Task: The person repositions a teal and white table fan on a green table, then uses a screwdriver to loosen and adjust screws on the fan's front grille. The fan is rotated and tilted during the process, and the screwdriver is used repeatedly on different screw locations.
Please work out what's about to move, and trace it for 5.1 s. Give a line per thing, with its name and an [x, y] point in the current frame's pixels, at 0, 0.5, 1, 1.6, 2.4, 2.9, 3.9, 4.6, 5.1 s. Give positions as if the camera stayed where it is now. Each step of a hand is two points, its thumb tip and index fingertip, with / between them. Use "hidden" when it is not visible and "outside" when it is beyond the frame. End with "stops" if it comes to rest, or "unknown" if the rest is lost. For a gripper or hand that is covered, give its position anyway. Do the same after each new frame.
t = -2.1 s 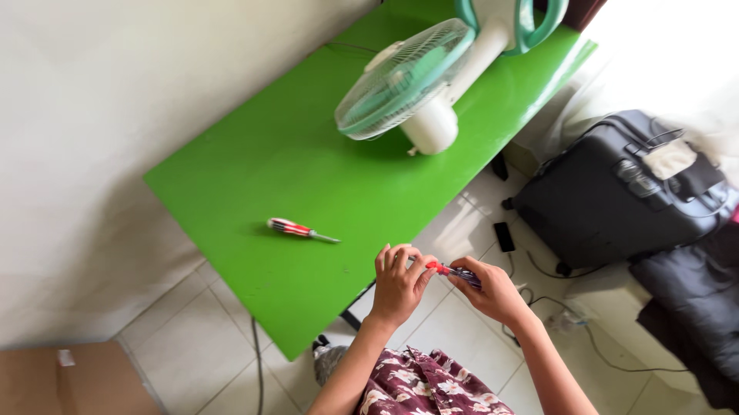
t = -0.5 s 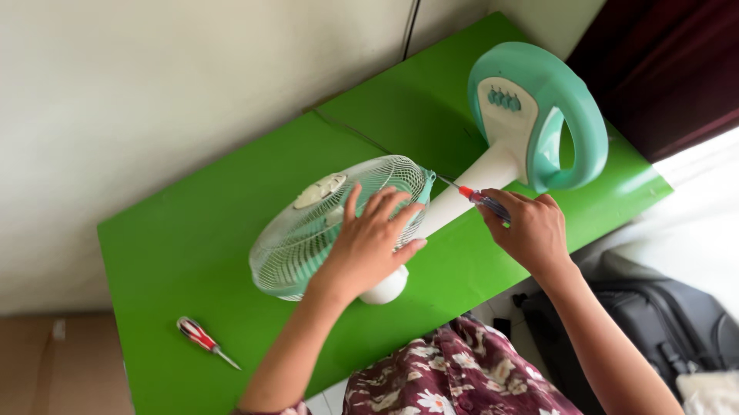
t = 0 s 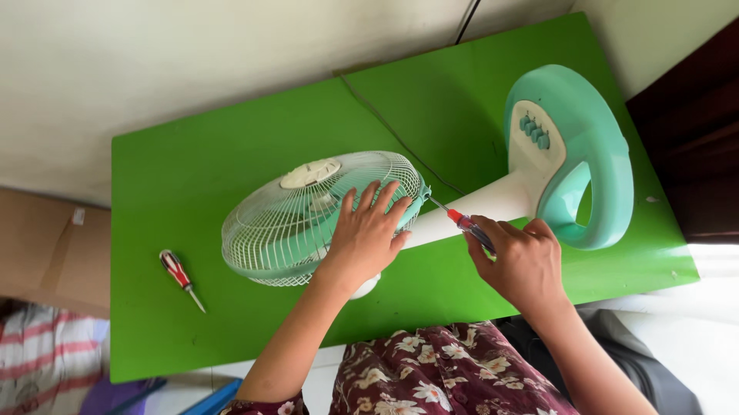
teal and white table fan: [436, 224] [436, 227] [447, 215] [449, 219] [460, 211] [460, 211] [458, 186] [439, 198] [439, 211]
screwdriver with translucent purple handle and red collar: [464, 224] [448, 220] [435, 224] [459, 211] [439, 220] [429, 228] [430, 219] [417, 226] [415, 235]
left hand: [406, 235]/[404, 198] [405, 229]/[407, 203] [407, 227]/[422, 198] [417, 235]/[422, 198] [443, 257]/[442, 228] [431, 242]/[405, 244] [436, 250]/[414, 232] [430, 248]/[393, 255] [424, 255]/[403, 255]
right hand: [471, 234]/[477, 223] [451, 230]/[469, 233] [442, 247]/[439, 227] [467, 229]/[454, 216] [438, 248]/[454, 220] [450, 206]/[450, 182] [438, 216]/[439, 183] [432, 216]/[429, 187] [429, 217]/[425, 190]

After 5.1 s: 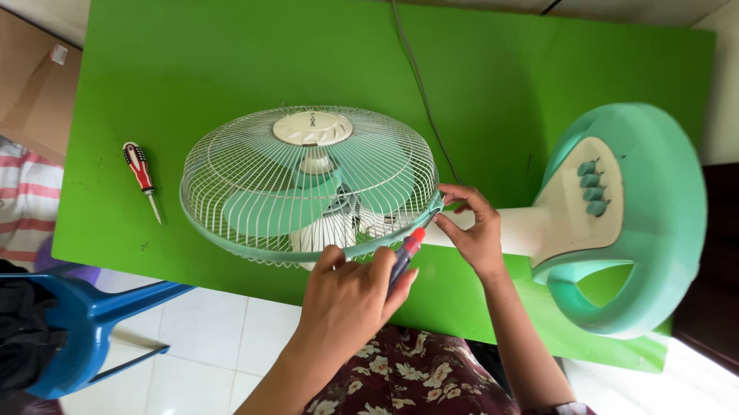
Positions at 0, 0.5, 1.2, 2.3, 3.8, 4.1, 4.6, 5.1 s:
teal and white table fan: [446, 227] [442, 242] [442, 242] [449, 231] [406, 187] [409, 176] stops
screwdriver with translucent purple handle and red collar: [408, 249] [404, 246] [435, 262] [420, 284] [413, 225] [419, 226] [401, 230] [405, 227]
left hand: [408, 275]/[385, 266] [406, 259]/[375, 280] [420, 272]/[394, 270] [432, 210]/[439, 205] [379, 176]/[391, 165] [375, 178]/[388, 166] [369, 173]/[382, 159] [368, 171]/[381, 158]
right hand: [433, 218]/[441, 188] [437, 222]/[448, 187] [429, 269]/[438, 258] [410, 307]/[432, 294] [414, 247]/[428, 239] [420, 249]/[448, 229] [394, 247]/[417, 237] [399, 244]/[424, 238]

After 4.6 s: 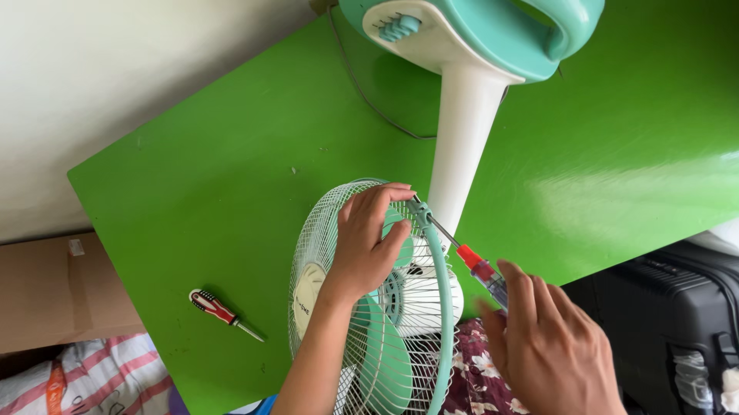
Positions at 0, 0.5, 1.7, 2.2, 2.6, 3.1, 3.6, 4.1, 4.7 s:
teal and white table fan: [446, 202] [447, 202] [442, 215] [440, 213] [447, 209] [413, 293] [427, 299] [419, 249] [416, 225]
screwdriver with translucent purple handle and red collar: [482, 270] [485, 266] [470, 275] [456, 277] [438, 293] [428, 307] [395, 300] [400, 301] [414, 311]
left hand: [404, 222]/[407, 196] [401, 220]/[405, 196] [405, 212]/[413, 190] [405, 202]/[412, 183] [405, 203]/[410, 187] [431, 291]/[424, 266] [416, 282]/[386, 286] [428, 307]/[393, 312] [438, 317]/[418, 347]
right hand: [487, 295]/[505, 268] [491, 291]/[515, 267] [492, 304]/[498, 280] [483, 311]/[485, 283] [465, 313]/[455, 300] [419, 367]/[390, 320] [406, 223]/[370, 207] [389, 212]/[363, 204] [410, 224]/[377, 182]

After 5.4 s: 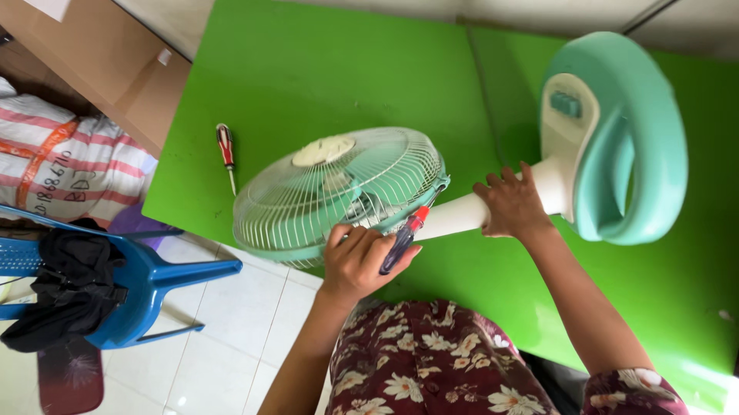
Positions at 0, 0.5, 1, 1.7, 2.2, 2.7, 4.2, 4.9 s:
teal and white table fan: [457, 214] [461, 255] [470, 258] [480, 259] [476, 253] [481, 257] stops
screwdriver with translucent purple handle and red collar: [409, 231] [398, 263] [434, 273] [431, 268] [430, 266] [425, 269] [446, 292] [439, 283]
left hand: [415, 247]/[390, 243] [403, 287]/[392, 269] [436, 306]/[423, 276] [434, 302]/[413, 285] [432, 290]/[413, 278] [431, 289]/[404, 295] [433, 315]/[436, 291] [419, 326]/[433, 323]
right hand: [489, 229]/[482, 191] [487, 279]/[492, 242] [475, 251]/[493, 223] [480, 246]/[490, 231] [479, 240]/[486, 226] [485, 243]/[490, 230] [452, 296]/[468, 298] [431, 310]/[455, 294]

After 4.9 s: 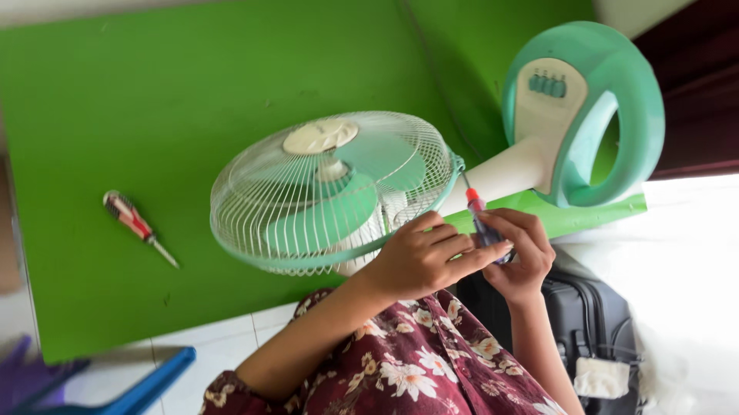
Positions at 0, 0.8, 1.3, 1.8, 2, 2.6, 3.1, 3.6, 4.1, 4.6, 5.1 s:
teal and white table fan: [462, 187] [462, 187] [462, 187] [462, 187] [462, 187] [462, 187] [434, 202] [421, 206] [423, 202] stops
screwdriver with translucent purple handle and red collar: [478, 212] [484, 217] [497, 215] [492, 212] [489, 215] [483, 216] [442, 212] [419, 217] [412, 227] [421, 232] [417, 230]
left hand: [485, 259]/[505, 243] [506, 269]/[484, 257] [498, 268]/[531, 244] [503, 272]/[511, 244] [503, 267]/[496, 249] [499, 259]/[490, 241] [454, 237]/[437, 219] [413, 223]/[401, 247] [409, 236]/[400, 262] [427, 240]/[413, 262] [427, 236]/[405, 257]
right hand: [478, 242]/[492, 216] [479, 237]/[495, 223] [481, 253]/[515, 225] [480, 249]/[494, 227] [477, 246]/[489, 222] [477, 229]/[482, 194] [428, 189]/[424, 166] [416, 186]/[412, 170] [417, 193]/[412, 172] [424, 191]/[418, 174] [425, 188]/[420, 171]

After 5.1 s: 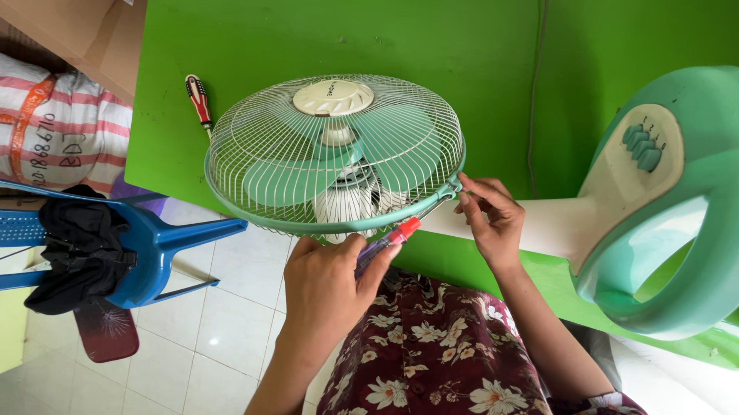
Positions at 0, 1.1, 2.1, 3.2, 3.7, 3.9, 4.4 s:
teal and white table fan: [455, 216] [456, 215] [462, 215] [476, 217] [475, 218] [464, 222] [464, 222]
screwdriver with translucent purple handle and red collar: [390, 240] [390, 234] [417, 222] [432, 227] [428, 229] [432, 229] [437, 275]
left hand: [394, 250]/[365, 258] [394, 250]/[368, 239] [409, 245]/[399, 210] [430, 236]/[405, 245] [428, 241]/[403, 261] [433, 242]/[411, 251] [426, 293]/[446, 249]
right hand: [460, 198]/[461, 178] [462, 196]/[460, 177] [460, 204]/[472, 163] [464, 205]/[487, 166] [474, 205]/[488, 172] [473, 210]/[492, 177] [438, 272]/[448, 260]

